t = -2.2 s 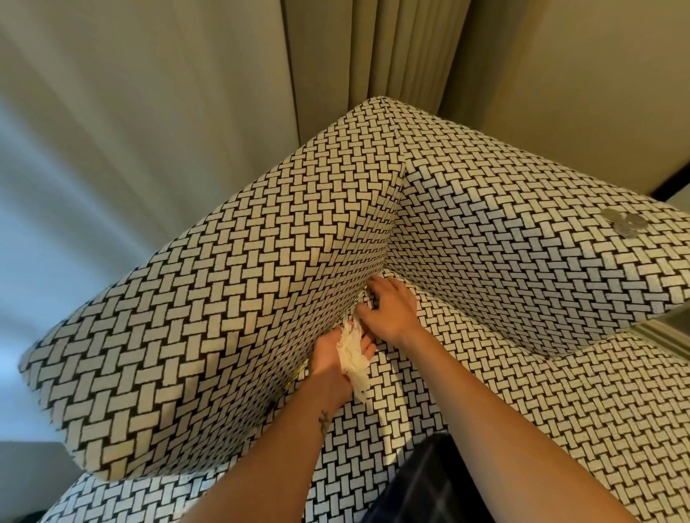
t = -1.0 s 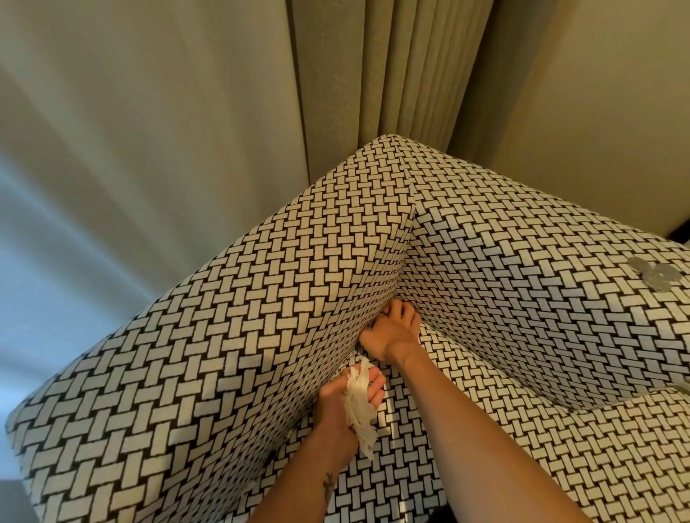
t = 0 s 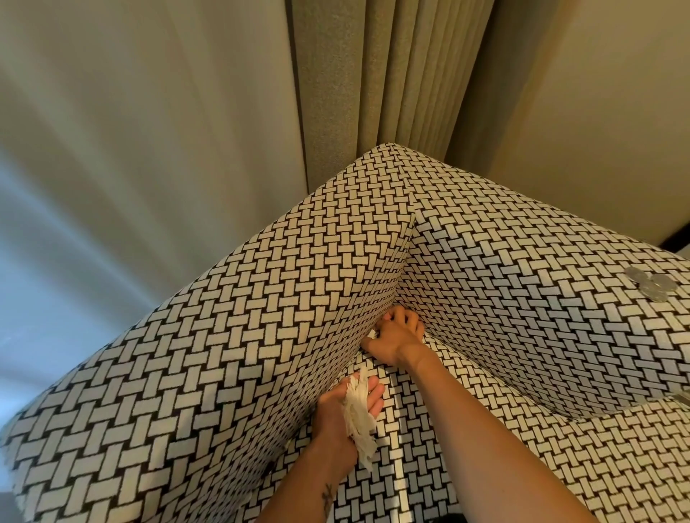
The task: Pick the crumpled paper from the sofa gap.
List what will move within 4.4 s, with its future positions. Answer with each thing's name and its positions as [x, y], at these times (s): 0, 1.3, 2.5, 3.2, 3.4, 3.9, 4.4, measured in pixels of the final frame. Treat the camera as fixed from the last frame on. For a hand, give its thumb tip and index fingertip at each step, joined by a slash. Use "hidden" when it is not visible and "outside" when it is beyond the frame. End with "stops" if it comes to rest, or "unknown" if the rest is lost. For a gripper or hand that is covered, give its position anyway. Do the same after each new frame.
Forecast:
large crumpled white tissue: [359, 416] [357, 414] [365, 429] [365, 429] [364, 428] [389, 428] [565, 371]
silver coin: hidden hidden hidden hidden hidden [408, 396] [633, 325]
left hand: [351, 391]/[370, 382] [345, 376]/[375, 375] [354, 383]/[366, 383] [349, 386]/[362, 381] [351, 387]/[363, 383] [384, 390]/[387, 376] [573, 328]/[561, 309]
right hand: [360, 337]/[373, 335] [362, 391]/[353, 364] [347, 356]/[359, 347] [361, 357]/[360, 349] [367, 363]/[363, 359] [421, 389]/[408, 386] [644, 324]/[634, 317]

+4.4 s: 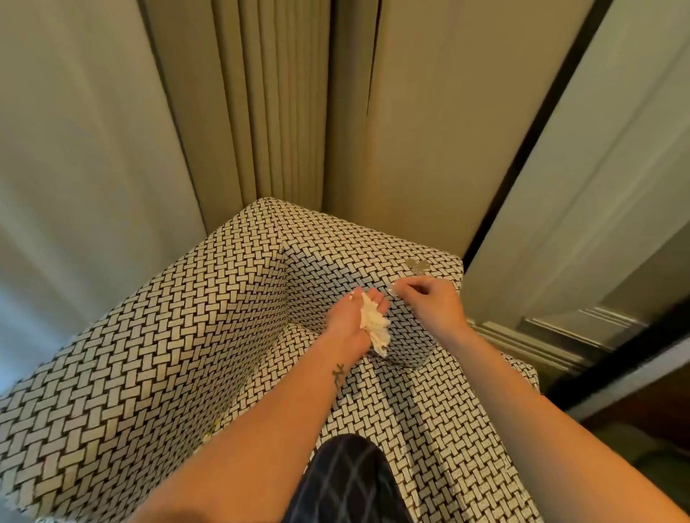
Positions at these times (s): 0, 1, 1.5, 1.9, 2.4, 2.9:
large crumpled white tissue: [374, 324] [406, 309] [347, 344] [281, 376] [257, 406] [262, 423]
silver coin: [396, 288] [429, 268] stops
left hand: [372, 297]/[369, 288] [400, 282]/[396, 276] [335, 317]/[342, 317] [274, 346]/[283, 338] [247, 393]/[256, 384] [246, 413]/[258, 401]
right hand: [395, 285]/[391, 282] [440, 265]/[433, 266] [340, 332]/[335, 324] [279, 366]/[270, 359] [263, 368]/[258, 366] [258, 381]/[268, 351]

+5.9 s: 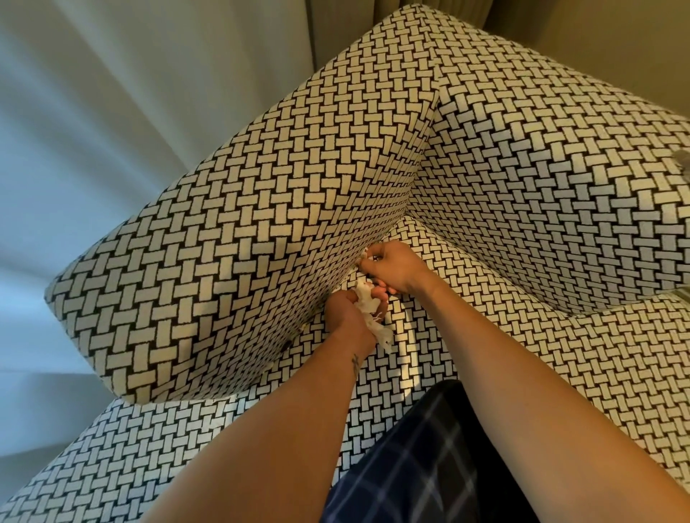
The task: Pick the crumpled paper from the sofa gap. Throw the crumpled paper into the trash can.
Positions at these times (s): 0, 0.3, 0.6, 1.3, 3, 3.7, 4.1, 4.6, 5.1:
large crumpled white tissue: [372, 314] [372, 316] [372, 313] [372, 314] [368, 312] [519, 359] outside outside outside
thin white tissue scrap: hidden [362, 259] [364, 257] [386, 266] hidden hidden hidden hidden hidden
left hand: [361, 299]/[366, 295] [357, 298]/[379, 288] [357, 298]/[379, 287] [354, 299]/[377, 291] [353, 298]/[363, 289] [511, 313]/[522, 306] outside outside outside
right hand: [360, 262]/[361, 272] [370, 263]/[365, 254] [359, 260]/[363, 261] [393, 267]/[390, 282] [376, 261]/[371, 268] [514, 324]/[519, 308] outside outside outside

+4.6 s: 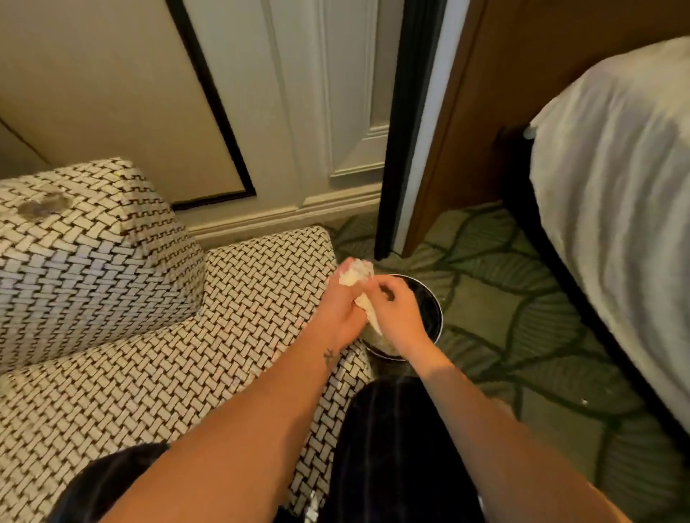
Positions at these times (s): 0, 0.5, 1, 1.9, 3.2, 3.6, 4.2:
large crumpled white tissue: [362, 289] [392, 303] [397, 315] [390, 336] stops
left hand: [378, 277]/[362, 265] [387, 306]/[382, 287] [388, 293]/[406, 298] [161, 349]/[180, 327] outside outside outside
right hand: [366, 283]/[360, 285] [400, 304]/[394, 288] [404, 319]/[407, 309] [214, 347]/[212, 322] outside outside outside

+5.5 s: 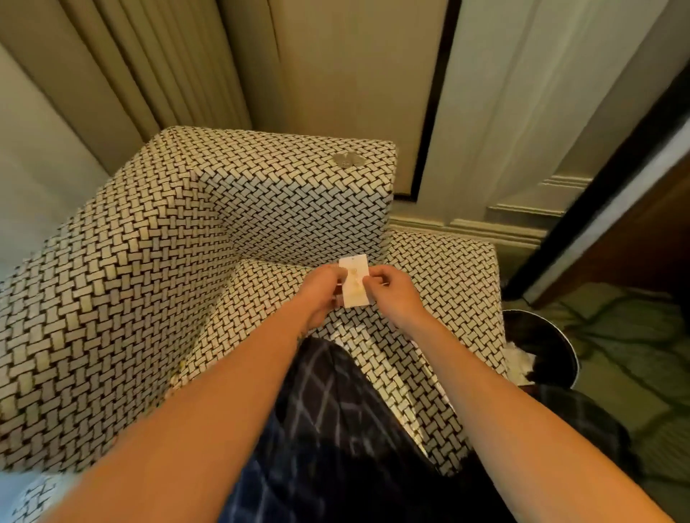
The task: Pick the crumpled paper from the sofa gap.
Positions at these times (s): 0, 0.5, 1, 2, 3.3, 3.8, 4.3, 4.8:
white paper slip: [355, 280] [515, 303] [559, 330] hidden hidden hidden hidden hidden
left hand: [348, 281]/[354, 271] [504, 301]/[511, 293] [555, 314]/[585, 326] [332, 278]/[341, 275] [182, 372]/[215, 365] [167, 371]/[211, 359] [167, 374]/[214, 360] [176, 356]/[217, 348]
right hand: [367, 279]/[361, 274] [535, 309]/[521, 297] [568, 340]/[562, 330] [363, 277]/[355, 268] [192, 357]/[195, 335] [179, 364]/[203, 349] [181, 365]/[198, 356] [198, 338]/[202, 330]

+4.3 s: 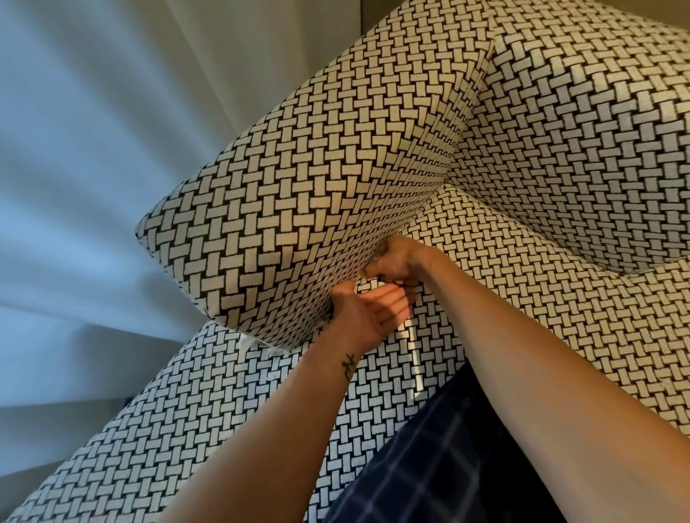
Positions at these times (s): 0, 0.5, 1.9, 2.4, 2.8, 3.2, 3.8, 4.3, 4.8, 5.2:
small crumpled paper scrap: hidden hidden hidden [403, 227] [390, 251] [375, 279] [377, 285] [374, 287] [372, 288] [373, 282]
tiny white paper scrap: hidden hidden hidden hidden hidden hidden hidden [392, 237] [383, 267] [390, 257]
left hand: [352, 282]/[403, 293] [366, 269]/[402, 277] [379, 254]/[428, 258] [379, 254]/[423, 262] unknown
right hand: [360, 277]/[374, 273] [386, 258]/[389, 249] [390, 243]/[402, 243] [402, 237]/[406, 245] [425, 247]/[407, 251] [406, 242]/[405, 227] [384, 255]/[405, 246] [383, 248]/[393, 256] [388, 281]/[376, 261] [408, 227]/[408, 223]

